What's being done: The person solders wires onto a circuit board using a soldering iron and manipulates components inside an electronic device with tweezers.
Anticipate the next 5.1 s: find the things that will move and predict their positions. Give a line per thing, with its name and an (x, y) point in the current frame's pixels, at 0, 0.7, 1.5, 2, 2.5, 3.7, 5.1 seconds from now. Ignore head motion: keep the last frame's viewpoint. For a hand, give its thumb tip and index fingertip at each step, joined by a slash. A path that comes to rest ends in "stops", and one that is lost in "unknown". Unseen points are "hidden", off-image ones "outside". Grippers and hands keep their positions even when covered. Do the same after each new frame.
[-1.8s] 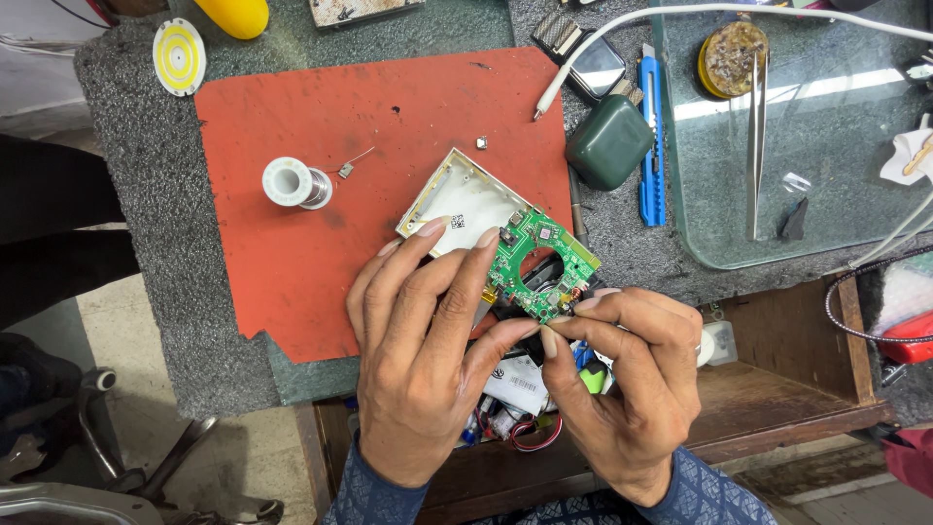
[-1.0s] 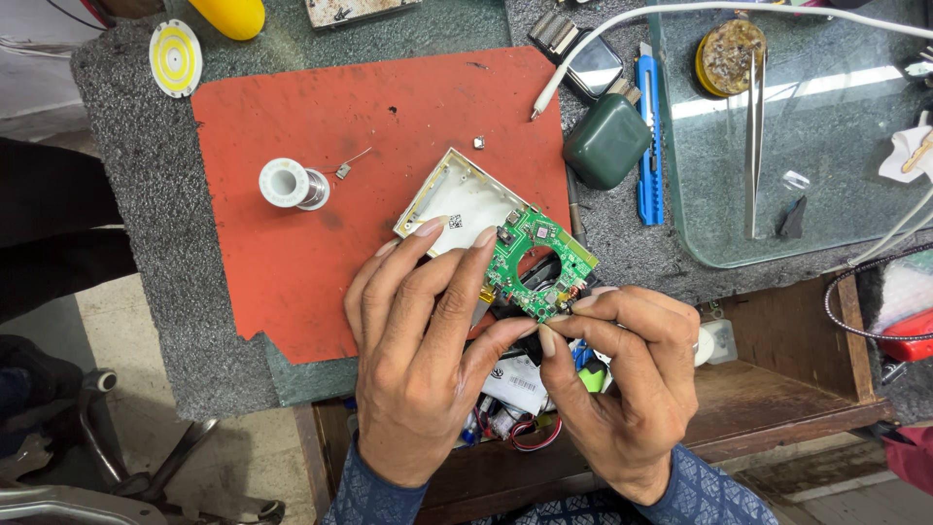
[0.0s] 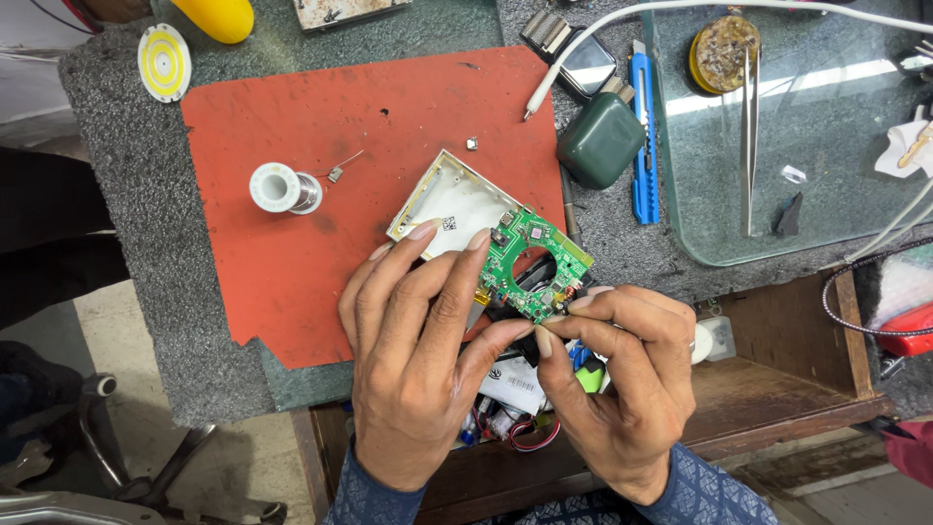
green circuit board: (534, 265) (533, 265) (532, 262) (535, 263) (541, 284) hidden hidden
left hand: (525, 328)/(482, 241) (524, 328)/(480, 239) (524, 325)/(481, 237) (523, 327)/(484, 237) (524, 347)/(479, 261) unknown
right hand: (537, 332)/(562, 320) (538, 333)/(561, 319) (539, 330)/(560, 317) (540, 329)/(564, 318) (555, 359)/(572, 344) unknown

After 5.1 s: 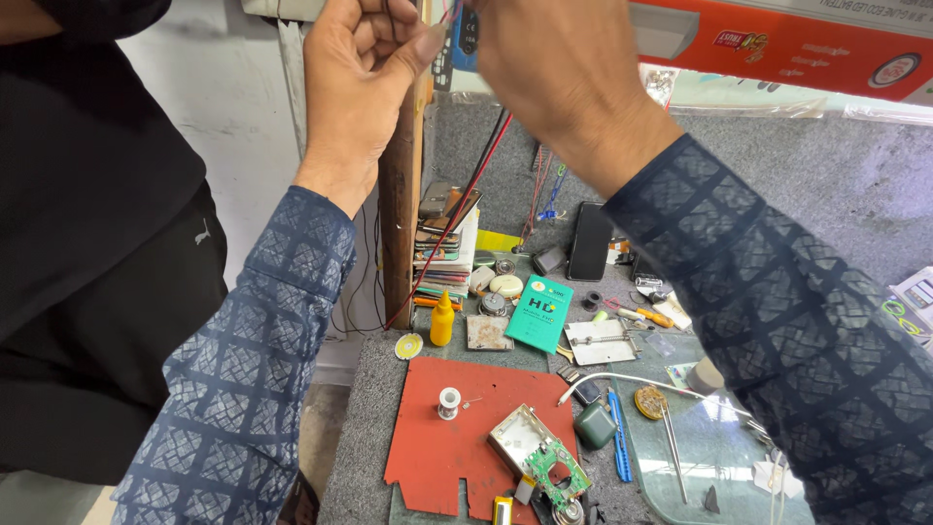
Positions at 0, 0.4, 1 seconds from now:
left hand: (440, 37)/(412, 25) (418, 26)/(429, 20) (411, 10)/(427, 2)

